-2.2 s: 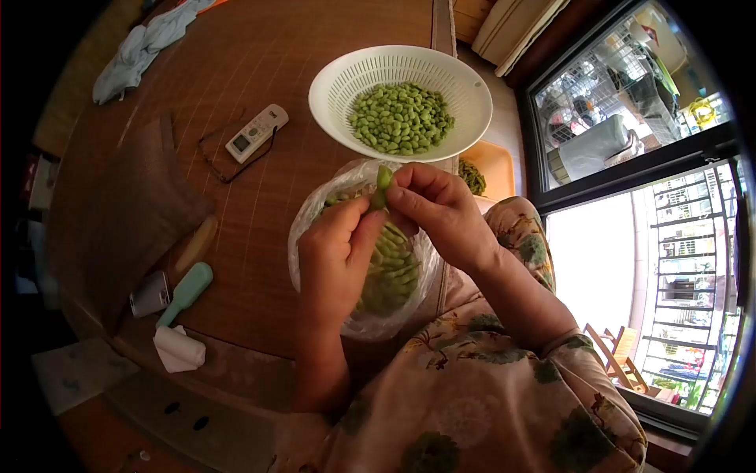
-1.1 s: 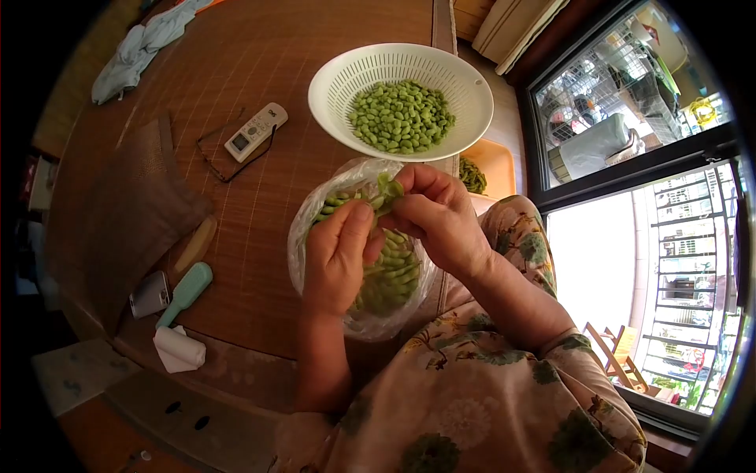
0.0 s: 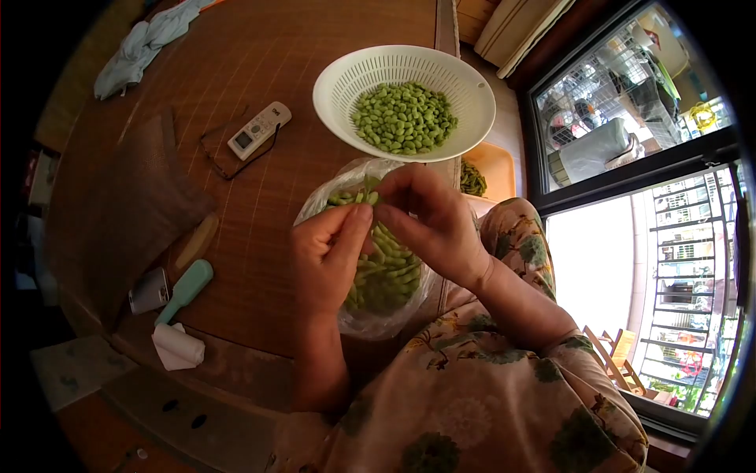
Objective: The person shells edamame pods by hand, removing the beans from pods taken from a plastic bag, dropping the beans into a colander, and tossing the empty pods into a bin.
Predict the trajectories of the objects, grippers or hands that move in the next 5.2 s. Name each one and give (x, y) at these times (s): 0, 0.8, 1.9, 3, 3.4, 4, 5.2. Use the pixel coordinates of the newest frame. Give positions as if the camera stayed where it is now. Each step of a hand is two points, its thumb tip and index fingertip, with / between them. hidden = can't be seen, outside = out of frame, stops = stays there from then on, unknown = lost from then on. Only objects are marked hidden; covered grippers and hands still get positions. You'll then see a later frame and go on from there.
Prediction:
green edamame pod: (371, 196) (371, 181) (378, 187) (495, 178) hidden hidden hidden
left hand: (365, 207)/(374, 217) (357, 199)/(375, 192) (376, 215)/(385, 208) (397, 229)/(396, 207) (358, 202)/(364, 186) (355, 202)/(362, 187) (393, 230)/(389, 222)
right hand: (383, 212)/(383, 192) (448, 142)/(447, 122) (399, 214)/(393, 201) (494, 179)/(495, 172) (478, 189)/(480, 188) (402, 214)/(398, 204) (408, 221)/(398, 216)

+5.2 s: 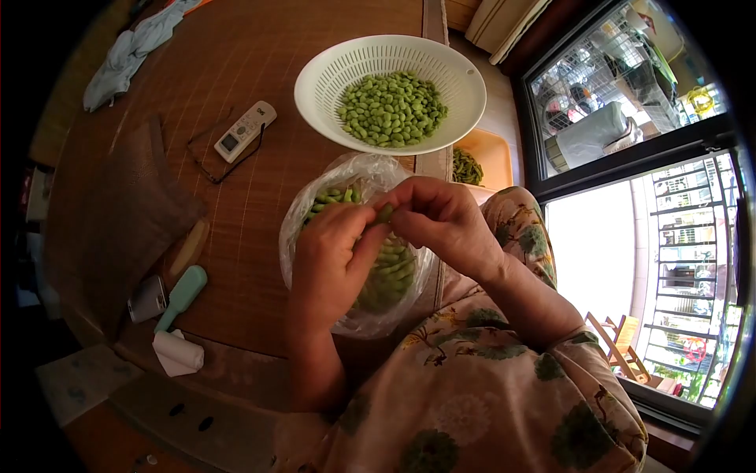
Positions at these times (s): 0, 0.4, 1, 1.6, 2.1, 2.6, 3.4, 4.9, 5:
green edamame pod: (385, 214) (385, 210) (390, 209) (385, 214) (384, 210) (377, 205) (373, 207) (365, 196) (363, 191)
left hand: (379, 227)/(375, 220) (381, 221)/(374, 219) (386, 225)/(380, 219) (367, 212)/(385, 237) (363, 203)/(380, 230) (364, 206)/(377, 223) (363, 206)/(373, 219) (354, 202)/(360, 214) (353, 200)/(360, 212)
right hand: (393, 218)/(384, 213) (398, 217)/(386, 209) (401, 219)/(388, 210) (401, 212)/(387, 205) (401, 212)/(384, 197) (388, 198)/(374, 187) (379, 199)/(370, 190) (378, 216)/(378, 202) (383, 211)/(383, 194)

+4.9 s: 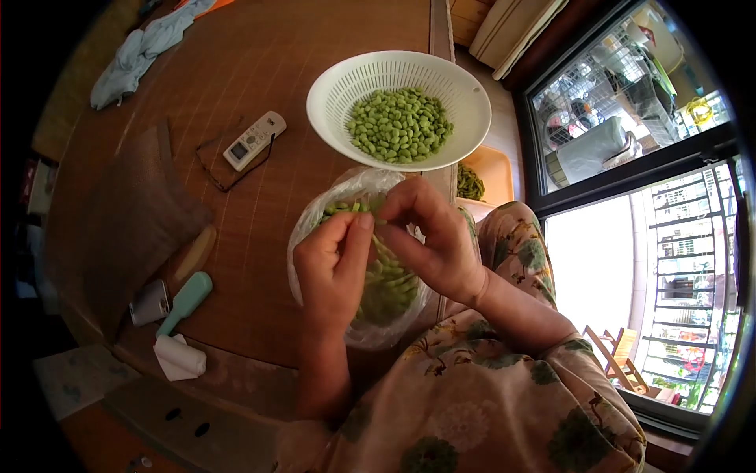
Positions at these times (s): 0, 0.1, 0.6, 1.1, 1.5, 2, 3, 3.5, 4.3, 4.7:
green edamame pod: (377, 210) (375, 206) (367, 194) (348, 191) (354, 192) (355, 192) (385, 205) (391, 207) (373, 205) (366, 194)
left hand: (366, 216)/(371, 228) (365, 215)/(371, 226) (358, 214)/(368, 205) (355, 214)/(356, 197) (359, 217)/(361, 198) (362, 218)/(366, 203) (386, 233)/(386, 230) (382, 232)/(394, 238) (371, 219)/(380, 225) (365, 215)/(371, 220)
right hand: (388, 230)/(389, 217) (393, 225)/(394, 209) (435, 168)/(430, 148) (410, 247)/(405, 241) (412, 253)/(404, 251) (413, 235)/(407, 229) (396, 220)/(384, 219) (406, 223)/(392, 220) (387, 237)/(387, 219) (406, 198)/(412, 182)

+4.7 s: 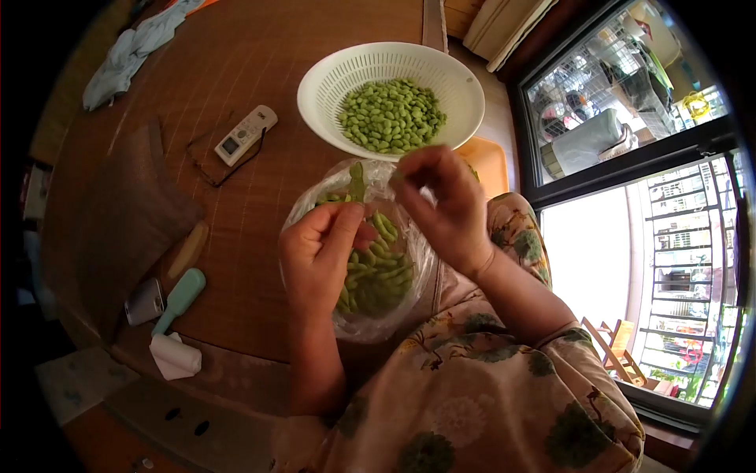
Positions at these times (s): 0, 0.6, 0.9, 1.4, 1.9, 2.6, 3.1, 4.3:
green edamame pod: (357, 184) (400, 214) (484, 163) hidden hidden hidden hidden hidden
green edamame pod: hidden hidden hidden hidden hidden (356, 199) (380, 213) hidden
left hand: (356, 206)/(363, 211) (400, 242)/(395, 231) (392, 235)/(386, 211) (327, 204)/(334, 191) (347, 205)/(356, 196) (360, 213)/(383, 208) (376, 229)/(378, 222) (377, 223)/(373, 218)
right hand: (397, 188)/(403, 172) (401, 233)/(400, 224) (486, 167)/(481, 155) (419, 210)/(420, 203) (391, 219)/(389, 212) (400, 231)/(404, 221) (390, 213)/(378, 199) (395, 217)/(372, 204)

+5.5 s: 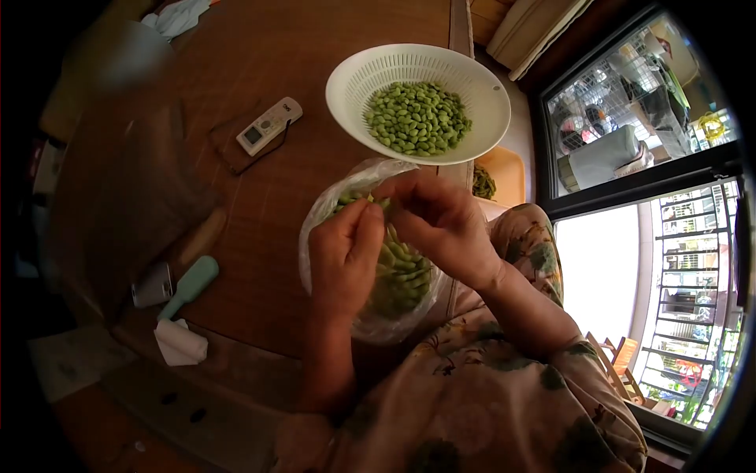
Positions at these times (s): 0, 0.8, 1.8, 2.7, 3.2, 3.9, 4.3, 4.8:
green edamame pod: (384, 205) (391, 202) (412, 201) (402, 207) (408, 202) (402, 207) (398, 208) (377, 199)
left hand: (371, 207)/(379, 227) (382, 206)/(393, 226) (396, 211)/(415, 216) (374, 203)/(407, 227) (402, 213)/(401, 200) (380, 202)/(398, 225) (376, 200)/(395, 217) (361, 192)/(388, 198)
right hand: (394, 214)/(382, 195) (456, 139)/(451, 122) (422, 206)/(409, 198) (416, 208)/(410, 203) (420, 202)/(417, 198) (415, 207)/(412, 201) (416, 209)/(414, 203) (420, 237)/(413, 229)

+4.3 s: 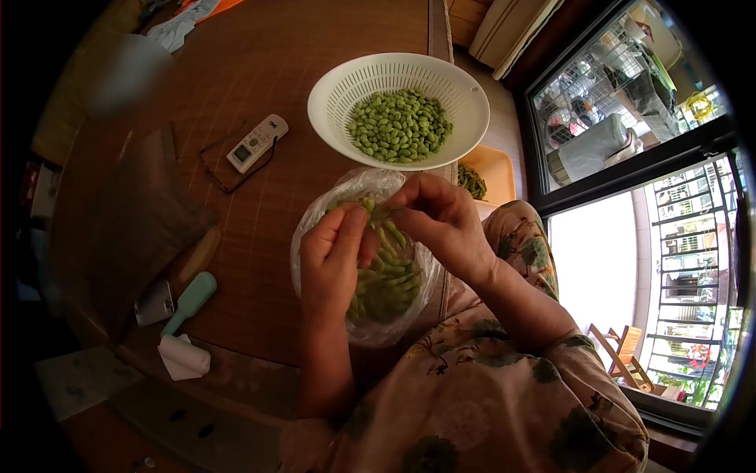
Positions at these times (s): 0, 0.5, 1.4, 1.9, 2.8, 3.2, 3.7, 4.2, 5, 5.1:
green edamame pod: (378, 214) (357, 207) (361, 210) (394, 218) (390, 221) (379, 218) (378, 216) (346, 207) (365, 210) (366, 209)
left hand: (356, 208)/(375, 223) (342, 201)/(368, 205) (349, 207)/(374, 213) (383, 217)/(401, 224) (374, 213)/(387, 233) (368, 212)/(390, 219) (370, 212)/(390, 219) (333, 203)/(359, 205) (353, 208)/(378, 207) (356, 208)/(377, 199)
right hand: (395, 214)/(393, 209) (400, 240)/(392, 233) (514, 151)/(513, 139) (412, 232)/(398, 202) (403, 232)/(405, 216) (425, 166)/(431, 157) (431, 146)/(427, 134) (401, 217)/(389, 207) (425, 145)/(419, 132) (413, 172)/(408, 164)

